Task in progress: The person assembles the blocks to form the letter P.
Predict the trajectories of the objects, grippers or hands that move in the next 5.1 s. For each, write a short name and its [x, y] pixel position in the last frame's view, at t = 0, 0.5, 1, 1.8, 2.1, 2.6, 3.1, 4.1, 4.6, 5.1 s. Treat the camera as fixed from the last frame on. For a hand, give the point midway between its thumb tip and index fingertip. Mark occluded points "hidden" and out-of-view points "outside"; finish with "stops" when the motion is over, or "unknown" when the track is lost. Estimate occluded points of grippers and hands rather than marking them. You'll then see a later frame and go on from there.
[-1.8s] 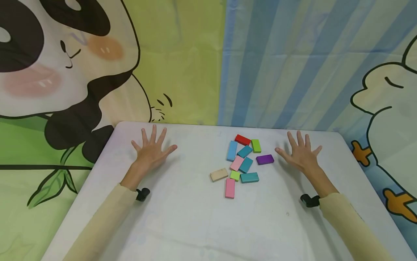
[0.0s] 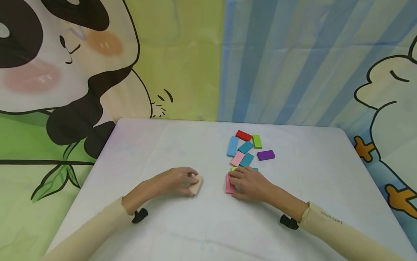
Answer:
natural wood block: [195, 186] [169, 193] stops
bright pink block: [230, 184] [190, 171] [174, 176] stops
light blue block: [233, 146] [233, 146] [233, 146] [233, 146] [233, 146] [233, 146] [230, 148] [176, 156] stops
left hand: [193, 190] [167, 199] [166, 198] [166, 199] [166, 198] [169, 192] [170, 190] [169, 190] [169, 187] [169, 185]
right hand: [230, 191] [189, 174] [171, 178] [173, 182] [172, 182] [211, 153] [228, 150] [175, 159] stops

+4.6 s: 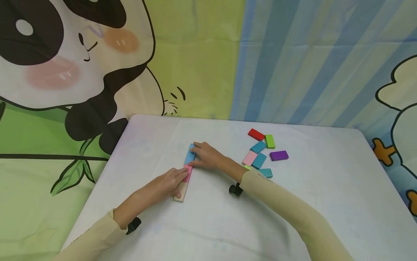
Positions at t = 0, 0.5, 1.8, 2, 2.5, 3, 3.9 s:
pale pink block: [250, 158] [250, 158] [245, 155] [245, 155] [201, 137] [195, 139] [196, 138]
right hand: [187, 158] [189, 159] [245, 161] [242, 160] [200, 139] [193, 141] [245, 180]

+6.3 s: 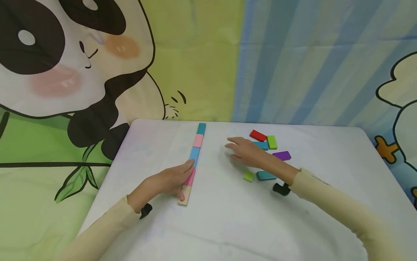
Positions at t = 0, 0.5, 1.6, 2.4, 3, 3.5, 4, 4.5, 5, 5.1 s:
purple block: [282, 156] [279, 157] [215, 129] stops
long lime green block: [272, 142] [272, 142] [272, 142] [272, 142] [272, 141] [272, 139] [267, 129] [226, 139] stops

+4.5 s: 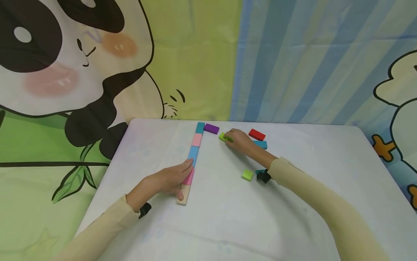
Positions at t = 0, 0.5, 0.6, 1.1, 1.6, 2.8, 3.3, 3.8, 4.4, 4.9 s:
teal block: [260, 173] [260, 173] [260, 173] [260, 173] [268, 174] [235, 148] stops
teal block: [261, 144] [261, 144] [261, 144] [261, 144] [261, 144] [261, 144] [261, 148] [262, 151] [242, 166] [239, 165]
right hand: [223, 141] [222, 140] [221, 140] [240, 144] [266, 176] [233, 153] [238, 145] [258, 154] [241, 169] [236, 169]

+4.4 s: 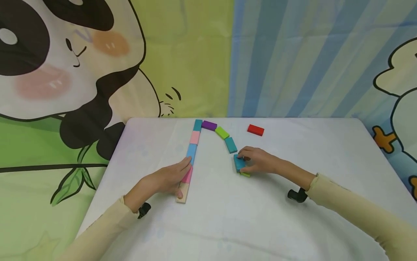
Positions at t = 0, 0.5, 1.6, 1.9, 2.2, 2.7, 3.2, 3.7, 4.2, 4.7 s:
red block: [255, 130] [255, 130] [255, 130] [255, 129] [236, 148] [211, 168] [212, 167] [212, 167] [212, 167] hidden
small lime green square block: [245, 174] [245, 174] [245, 174] [245, 174] [245, 174] [245, 173] [246, 172] [246, 172] [241, 170] [199, 164]
right hand: [239, 166] [234, 166] [246, 142] [258, 131] [240, 148] [213, 171] [214, 171] [248, 175] [239, 174] [196, 165]

